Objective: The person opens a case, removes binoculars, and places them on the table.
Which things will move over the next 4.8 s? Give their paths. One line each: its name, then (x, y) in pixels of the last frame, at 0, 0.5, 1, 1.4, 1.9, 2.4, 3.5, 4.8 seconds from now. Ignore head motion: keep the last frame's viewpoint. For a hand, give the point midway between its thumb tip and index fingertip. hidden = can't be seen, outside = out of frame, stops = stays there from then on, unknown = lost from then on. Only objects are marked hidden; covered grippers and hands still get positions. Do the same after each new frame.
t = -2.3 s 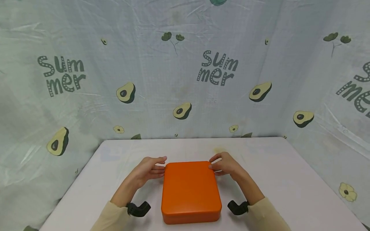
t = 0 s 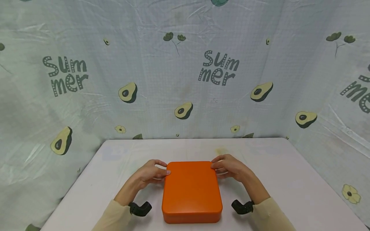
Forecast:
orange square case lid: (191, 187) (192, 185) (192, 185) (193, 186) (193, 186) (193, 186) (192, 183) (190, 170)
left hand: (167, 169) (168, 170) (168, 171) (170, 172) (169, 172) (168, 172) (167, 168) (165, 157)
right hand: (209, 165) (208, 168) (209, 168) (210, 168) (210, 169) (210, 168) (210, 163) (209, 152)

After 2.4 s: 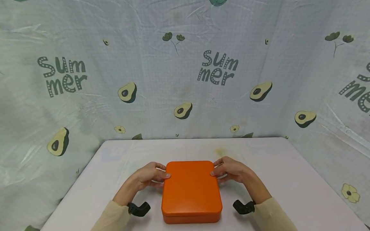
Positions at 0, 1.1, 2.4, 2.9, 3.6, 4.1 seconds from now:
orange square case lid: (191, 187) (190, 184) (188, 171) (191, 163) (192, 162) (189, 159)
left hand: (166, 173) (165, 169) (164, 157) (165, 154) (168, 158) (166, 157)
right hand: (208, 169) (208, 165) (208, 153) (208, 150) (209, 152) (206, 153)

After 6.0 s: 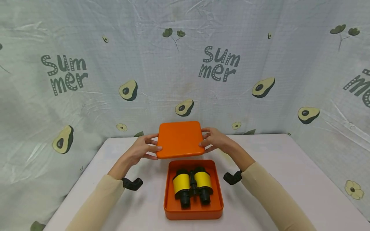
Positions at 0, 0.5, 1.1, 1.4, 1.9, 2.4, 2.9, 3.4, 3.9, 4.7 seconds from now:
orange square case lid: (180, 139) (175, 139) (173, 143) (172, 146) (171, 147) stops
left hand: (159, 141) (155, 141) (154, 146) (153, 148) (152, 150) (150, 152) (150, 153) (150, 145) (161, 138) (177, 160)
right hand: (197, 137) (190, 138) (187, 145) (186, 146) (184, 147) (183, 148) (183, 146) (185, 141) (190, 138) (195, 162)

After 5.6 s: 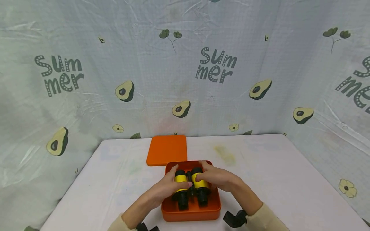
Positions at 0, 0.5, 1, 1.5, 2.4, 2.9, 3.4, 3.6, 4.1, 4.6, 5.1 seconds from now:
yellow and black binoculars: (191, 187) (191, 186) (190, 185) (191, 181) (190, 173) (190, 170) (191, 164) (191, 164) (191, 161) (195, 152) (201, 140)
left hand: (182, 173) (181, 178) (179, 177) (177, 174) (175, 167) (175, 164) (175, 160) (175, 160) (174, 157) (180, 147) (187, 136)
right hand: (194, 172) (195, 175) (195, 175) (196, 170) (198, 166) (199, 163) (200, 157) (201, 157) (201, 154) (205, 145) (210, 134)

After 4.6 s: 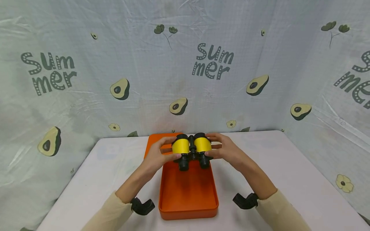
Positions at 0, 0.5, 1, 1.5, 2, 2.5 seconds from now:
yellow and black binoculars: (192, 150) (198, 138) (201, 133) (203, 136) (204, 141) (204, 143)
left hand: (177, 146) (184, 134) (188, 130) (190, 134) (192, 139) (192, 141)
right hand: (202, 143) (207, 132) (209, 128) (210, 132) (211, 136) (211, 139)

